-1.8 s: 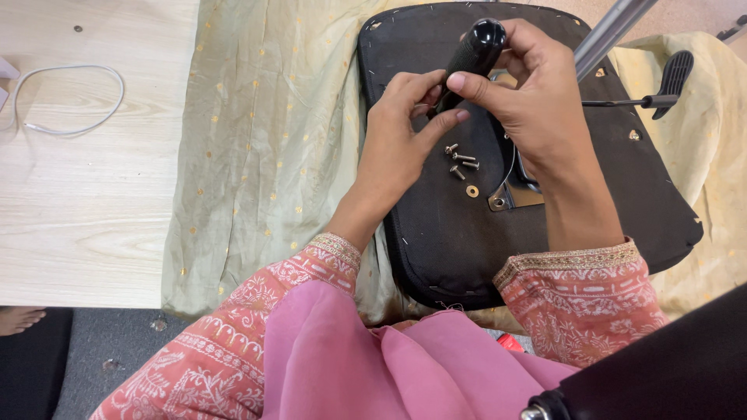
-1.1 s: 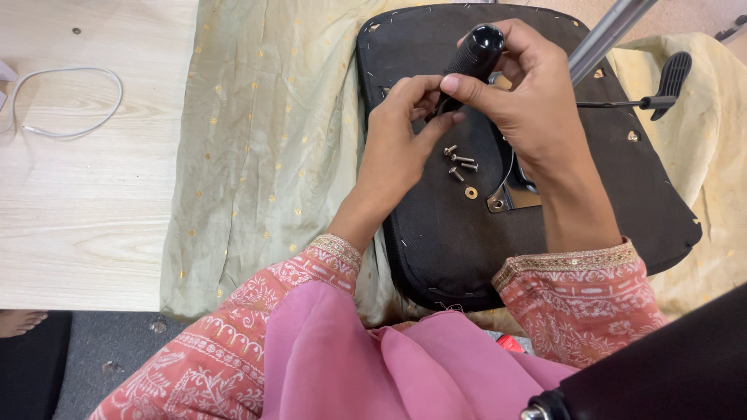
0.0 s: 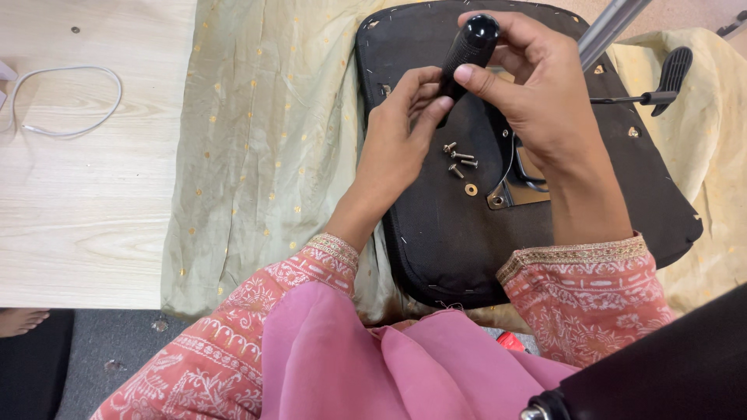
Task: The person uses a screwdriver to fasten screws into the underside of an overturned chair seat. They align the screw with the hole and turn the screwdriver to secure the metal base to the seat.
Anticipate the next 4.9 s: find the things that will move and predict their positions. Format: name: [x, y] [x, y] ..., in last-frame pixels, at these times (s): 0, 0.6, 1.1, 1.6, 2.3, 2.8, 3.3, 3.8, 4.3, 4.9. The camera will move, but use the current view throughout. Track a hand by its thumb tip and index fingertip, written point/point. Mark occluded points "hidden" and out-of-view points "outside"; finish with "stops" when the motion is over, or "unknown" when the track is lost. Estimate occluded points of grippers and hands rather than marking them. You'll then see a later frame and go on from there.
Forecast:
left hand: [448, 100]/[444, 74] [434, 100]/[429, 66] [450, 111]/[439, 71] [457, 118]/[447, 90] [458, 122]/[447, 88] [442, 100]/[444, 78] [441, 112]/[436, 78] [451, 117]/[444, 92] [435, 101]/[445, 89] [441, 109]/[437, 85]
right hand: [454, 75]/[461, 22] [472, 82]/[470, 17] [446, 86]/[468, 26] [448, 87]/[458, 39] [445, 85]/[456, 32] [453, 75]/[462, 14] [464, 76]/[473, 11] [439, 91]/[459, 38] [449, 85]/[460, 16] [459, 85]/[469, 13]

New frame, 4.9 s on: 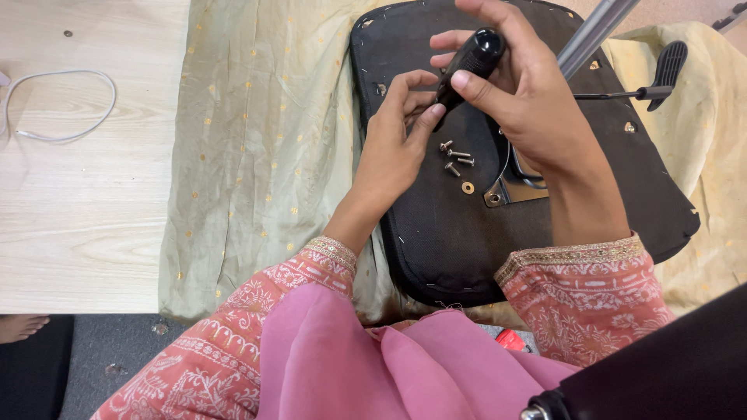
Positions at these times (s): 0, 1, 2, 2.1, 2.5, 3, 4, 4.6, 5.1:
left hand: [437, 108]/[433, 84] [451, 122]/[440, 99] [442, 116]/[419, 62] [440, 112]/[419, 60] [456, 125]/[442, 89] [455, 131]/[433, 86] [445, 115]/[432, 93] [448, 119]/[437, 86] [453, 131]/[440, 102]
right hand: [455, 84]/[463, 11] [431, 96]/[443, 44] [454, 90]/[457, 21] [463, 91]/[458, 27] [440, 96]/[461, 47] [450, 95]/[463, 22] [445, 92]/[456, 28] [436, 92]/[459, 59] [447, 99]/[456, 46]

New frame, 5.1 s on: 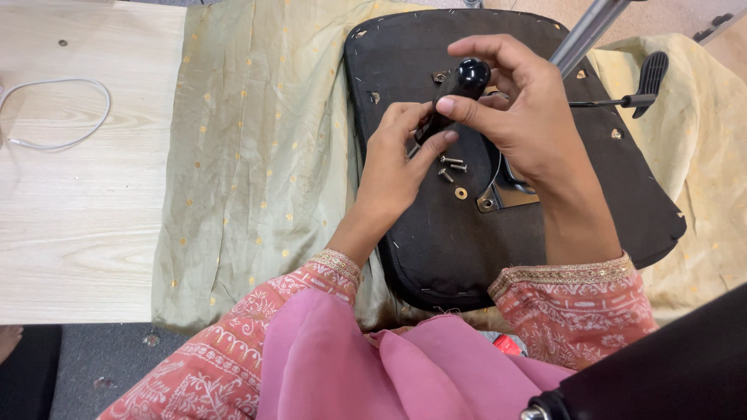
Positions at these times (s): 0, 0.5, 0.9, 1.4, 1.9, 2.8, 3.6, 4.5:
black-handled screwdriver: [449, 91] [446, 94] [446, 92] [453, 94] [444, 92] [449, 90] [458, 78] [431, 78]
left hand: [447, 137]/[435, 108] [438, 120]/[431, 103] [439, 122]/[429, 100] [452, 132]/[441, 110] [431, 119]/[429, 107] [450, 132]/[437, 106] [443, 121]/[436, 98] [427, 116]/[423, 98]
right hand: [442, 106]/[451, 55] [454, 101]/[458, 40] [448, 104]/[457, 30] [435, 109]/[454, 33] [452, 101]/[462, 52] [440, 102]/[457, 64] [438, 88]/[461, 61] [427, 90]/[430, 48]

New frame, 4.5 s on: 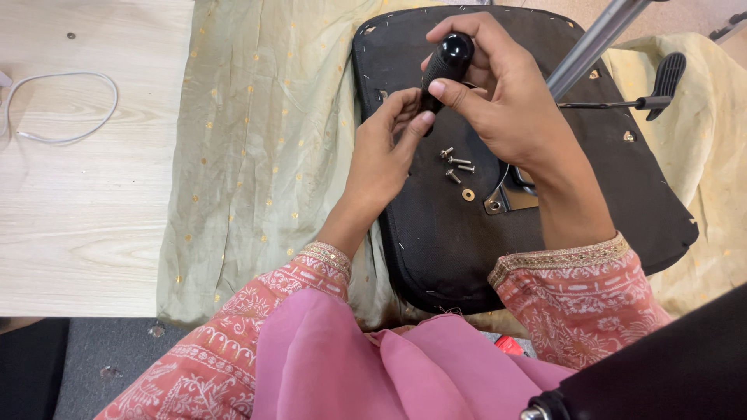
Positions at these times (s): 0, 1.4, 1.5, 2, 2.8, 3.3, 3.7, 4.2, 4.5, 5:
black-handled screwdriver: [437, 76] [429, 68] [430, 67] [441, 70] [431, 92] [435, 89] [428, 84] [441, 92] [442, 72] [428, 81]
left hand: [433, 114]/[428, 96] [437, 119]/[429, 106] [437, 120]/[427, 106] [440, 125]/[420, 105] [432, 123]/[420, 98] [435, 118]/[422, 94] [431, 119]/[418, 98] [437, 133]/[426, 113] [443, 122]/[430, 106] [435, 115]/[428, 102]
right hand: [433, 88]/[436, 44] [418, 80]/[418, 41] [413, 79]/[423, 43] [412, 80]/[442, 47] [430, 74]/[446, 33] [420, 64]/[472, 56] [441, 78]/[422, 23] [418, 67]/[462, 53] [409, 80]/[438, 45] [437, 70]/[432, 26]

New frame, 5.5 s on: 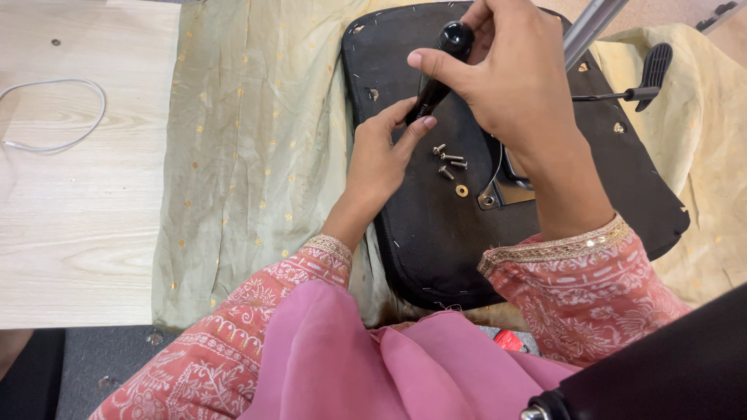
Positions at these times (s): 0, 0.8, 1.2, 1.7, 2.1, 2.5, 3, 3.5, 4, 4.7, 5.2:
black-handled screwdriver: [434, 85] [432, 71] [442, 69] [432, 76] [439, 74] [433, 80] [430, 87] [435, 73] [426, 85] [437, 73] [428, 69]
right hand: [422, 57]/[467, 32] [415, 76]/[450, 38] [433, 86]/[440, 43] [431, 81]/[435, 35] [415, 72]/[464, 45] [437, 79]/[426, 26] [429, 76]/[435, 26] [411, 72]/[452, 36] [432, 88]/[425, 39] [412, 72]/[467, 40] [390, 70]/[461, 44]

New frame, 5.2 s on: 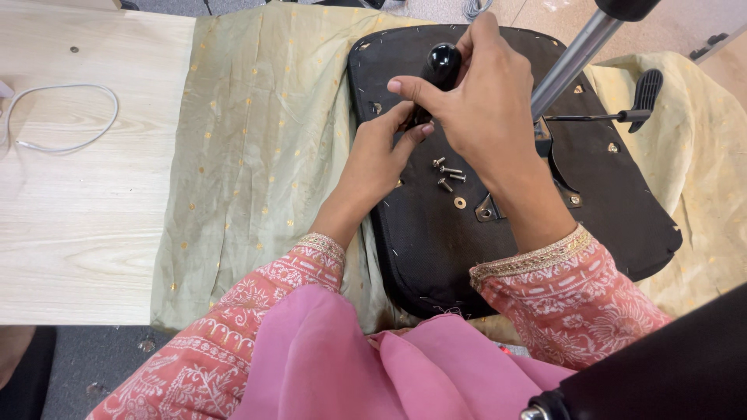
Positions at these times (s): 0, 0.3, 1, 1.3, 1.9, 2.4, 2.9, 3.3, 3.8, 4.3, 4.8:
black-handled screwdriver: [431, 82] [425, 94] [569, 138] [574, 155] [622, 158] [669, 173] [659, 170] [644, 175] [662, 157] [690, 166] [709, 158]
left hand: [429, 128]/[422, 109] [423, 130]/[418, 110] [403, 187]/[407, 169] [407, 181]/[406, 175] [408, 185]/[402, 170] [413, 179]/[403, 170] [428, 195]/[409, 171] [439, 206]/[411, 168] [446, 211]/[412, 168] [469, 193]/[432, 160] [470, 199]/[437, 173]
right hand: [395, 82]/[462, 58] [408, 104]/[430, 80] [583, 113]/[609, 111] [593, 127]/[616, 124] [648, 143]/[676, 135] [721, 162]/[709, 153] [709, 154]/[702, 149] [701, 146]/[692, 145] [704, 109]/[720, 118] [719, 127]/[730, 123] [718, 139]/outside

